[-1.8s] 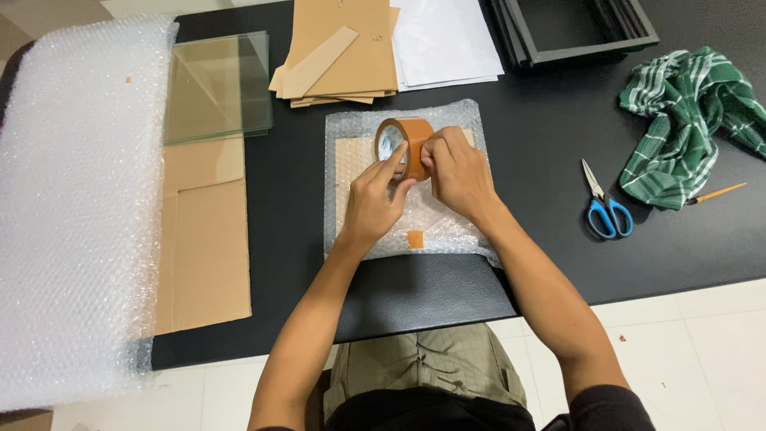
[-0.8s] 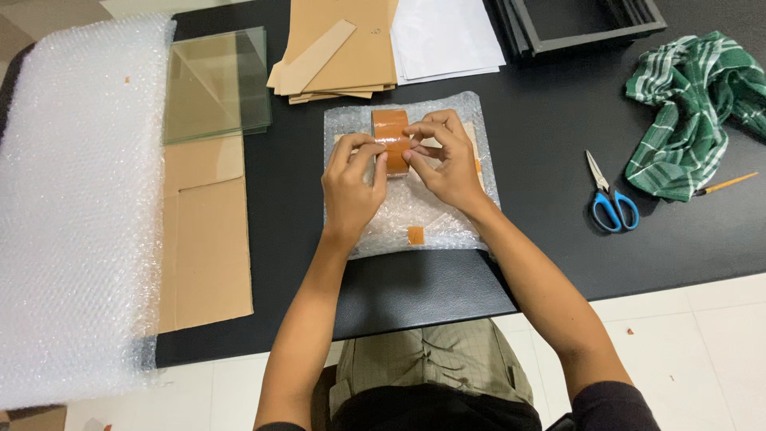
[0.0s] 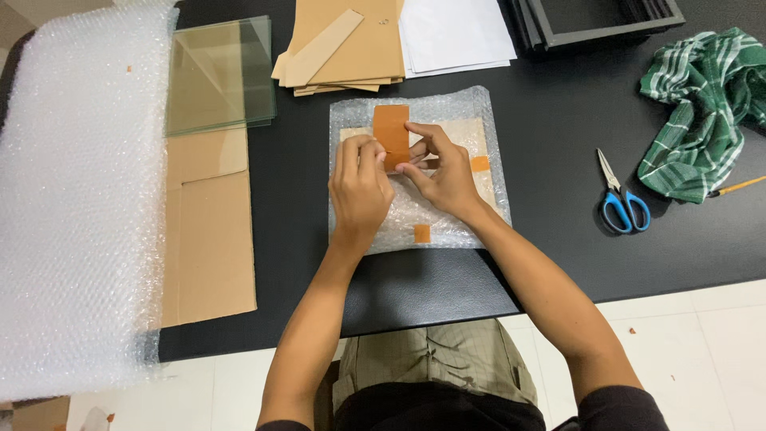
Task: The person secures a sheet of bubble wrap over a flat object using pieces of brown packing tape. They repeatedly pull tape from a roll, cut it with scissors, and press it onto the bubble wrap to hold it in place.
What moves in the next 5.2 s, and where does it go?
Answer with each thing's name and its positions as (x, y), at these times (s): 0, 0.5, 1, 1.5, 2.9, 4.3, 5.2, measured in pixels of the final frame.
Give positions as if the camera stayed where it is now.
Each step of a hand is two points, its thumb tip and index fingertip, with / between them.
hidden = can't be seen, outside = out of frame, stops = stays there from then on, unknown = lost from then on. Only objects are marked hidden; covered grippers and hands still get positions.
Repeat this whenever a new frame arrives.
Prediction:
roll of brown packing tape: (391, 136) (398, 135) (404, 136) (405, 136) (406, 133) (408, 148) (432, 168)
left hand: (381, 149)/(382, 157) (395, 153)/(393, 159) (402, 155)/(402, 160) (402, 154)/(402, 156) (399, 151)/(402, 155) (396, 153)/(398, 160) (421, 168)/(401, 158)
right hand: (400, 167)/(407, 126) (410, 164)/(416, 141) (412, 167)/(406, 148) (416, 166)/(407, 148) (417, 165)/(416, 158) (426, 159)/(429, 136) (460, 147)/(444, 136)

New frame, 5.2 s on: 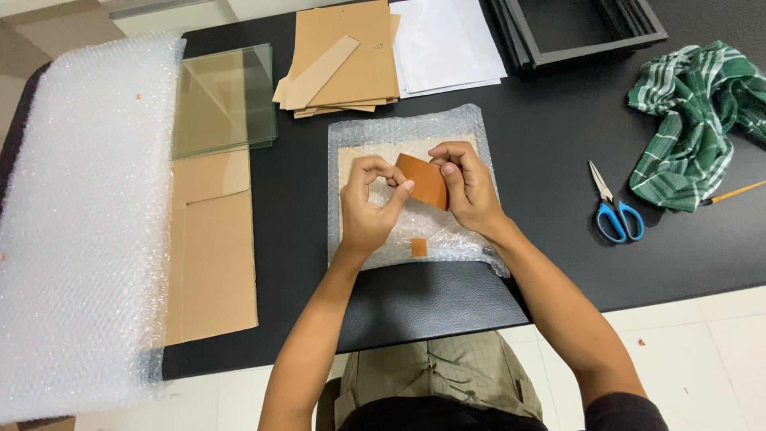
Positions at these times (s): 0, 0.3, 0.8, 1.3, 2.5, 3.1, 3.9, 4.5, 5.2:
roll of brown packing tape: (423, 181) (425, 176) (426, 180) (445, 160) (544, 137) stops
bubble-wrapped picture frame: (413, 188) (413, 188) (413, 188) (413, 188) (413, 188) (413, 188) (407, 219) (419, 217) (392, 197)
small piece of brown tape: hidden hidden (415, 185) (418, 198) (439, 185) (466, 124) (494, 112) (465, 106) (474, 102)
left hand: (412, 181)/(393, 172) (414, 179)/(412, 179) (412, 180)/(411, 185) (416, 195)/(413, 198) (424, 198)/(401, 154) (380, 223)/(342, 189) (360, 212)/(324, 185) (408, 233)/(388, 194) (337, 258)/(316, 188)
right hand: (450, 160)/(434, 151) (447, 159)/(434, 146) (451, 159)/(444, 142) (479, 138)/(471, 121) (437, 182)/(438, 183) (449, 188)/(461, 124) (459, 165)/(492, 114) (445, 184)/(469, 99) (458, 163)/(472, 101)

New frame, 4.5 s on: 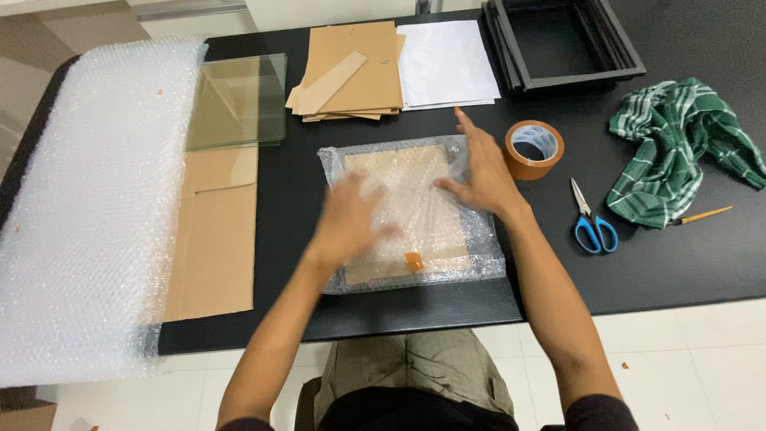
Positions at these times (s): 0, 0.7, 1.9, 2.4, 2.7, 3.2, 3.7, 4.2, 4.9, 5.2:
bubble-wrapped picture frame: (410, 213) (388, 193) (400, 178) stops
small piece of brown tape: (457, 111) (467, 110) (392, 219) (395, 226) (401, 210) (410, 192) (403, 187) (403, 181) (405, 227) (404, 225)
left hand: (399, 226)/(384, 189) (332, 247)/(317, 179) (394, 256)/(384, 246) (397, 252)/(387, 239) (400, 242)/(391, 235) (399, 236)/(394, 233) (394, 231)/(393, 232) (402, 232)/(393, 232) (396, 228)/(394, 231) (391, 227)/(389, 231)
right hand: (436, 182)/(461, 105) (450, 165)/(465, 109) (403, 264)/(392, 224) (411, 248)/(398, 234) (411, 243)/(402, 207) (411, 241)/(410, 196) (405, 237)/(400, 188) (404, 238)/(400, 185) (407, 223)/(404, 226) (401, 220)/(399, 223)

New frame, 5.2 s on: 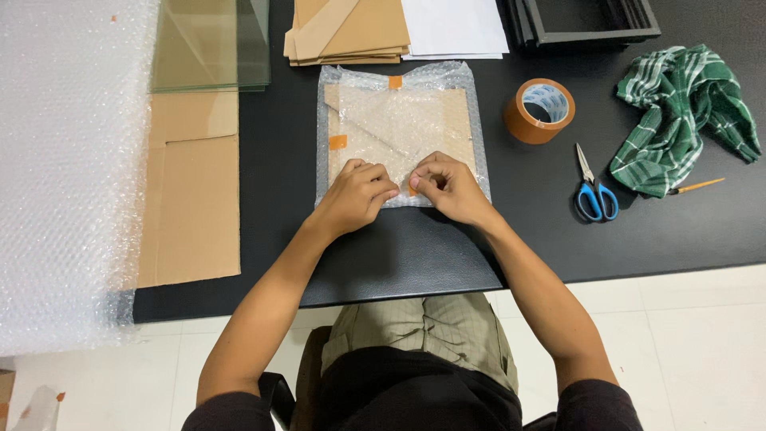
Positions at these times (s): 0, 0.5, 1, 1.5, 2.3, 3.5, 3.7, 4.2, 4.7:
left hand: (398, 191)/(394, 195) (400, 196)/(391, 200) (396, 194)/(396, 188) (397, 194)/(396, 194) (394, 188)/(400, 186) (400, 213)/(401, 183) (391, 208)/(392, 170) (359, 154)/(363, 132) (376, 158)/(376, 125)
right hand: (409, 184)/(407, 186) (409, 189)/(403, 188) (409, 188)/(406, 193) (408, 189)/(406, 190) (410, 189)/(406, 180) (416, 214)/(411, 198) (408, 220)/(411, 172) (439, 162)/(437, 130) (415, 148)/(415, 113)

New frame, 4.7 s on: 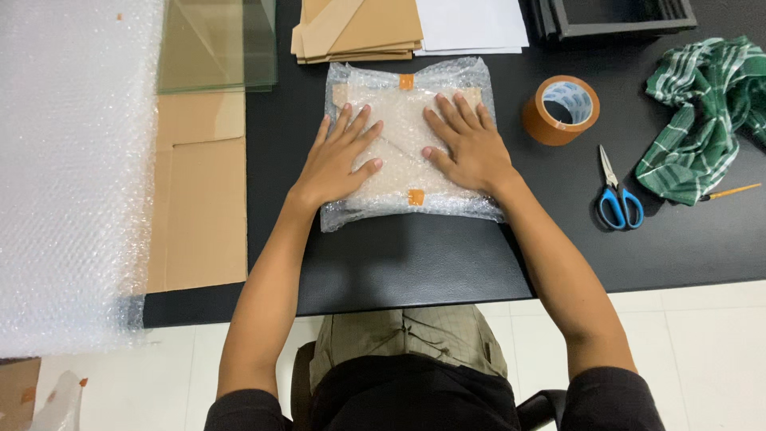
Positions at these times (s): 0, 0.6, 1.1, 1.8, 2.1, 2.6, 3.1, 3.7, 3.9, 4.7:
roll of brown packing tape: (561, 110) (561, 110) (568, 108) (566, 108) (571, 112) (577, 113) (568, 115) (422, 71) (426, 80) (421, 96)
left hand: (383, 160)/(383, 126) (338, 136)/(331, 121) (446, 164)/(439, 123) (520, 111)/(526, 80) (550, 129)/(569, 85) (560, 125)/(567, 110) (544, 124)/(557, 70) (413, 114)/(382, 63) (423, 125)/(396, 76) (424, 133)/(400, 88)
right hand: (423, 150)/(424, 113) (480, 133)/(493, 122) (530, 122)/(545, 113) (551, 132)/(564, 119) (555, 138)/(558, 126) (569, 139)/(594, 108) (559, 136)/(581, 120) (433, 114)/(445, 106) (437, 118)/(453, 98) (439, 128)/(450, 104)

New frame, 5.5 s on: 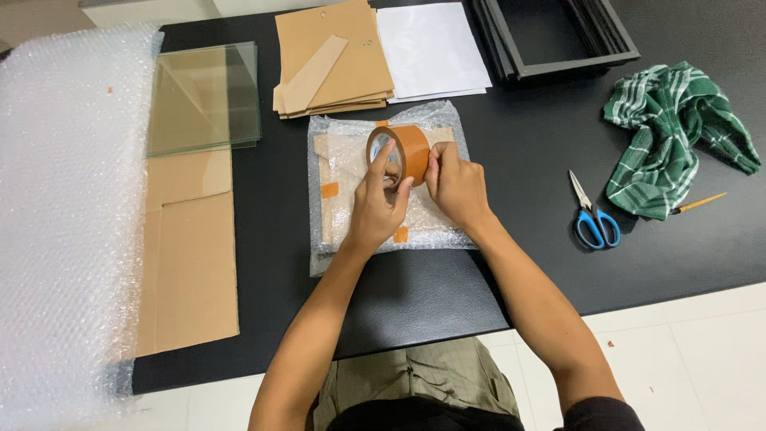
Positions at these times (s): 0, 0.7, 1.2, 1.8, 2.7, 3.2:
roll of brown packing tape: (399, 157) (398, 155) (413, 168) (406, 170) (419, 176) (481, 194)
left hand: (408, 178)/(389, 142) (407, 175)/(395, 142) (412, 177)/(409, 150) (428, 190)/(405, 158) (415, 173)/(415, 163) (476, 163)/(475, 167)
right hand: (431, 158)/(435, 159) (428, 156)/(427, 153) (429, 161)/(430, 163) (426, 174)/(431, 176) (439, 159)/(438, 161) (514, 157)/(506, 159)

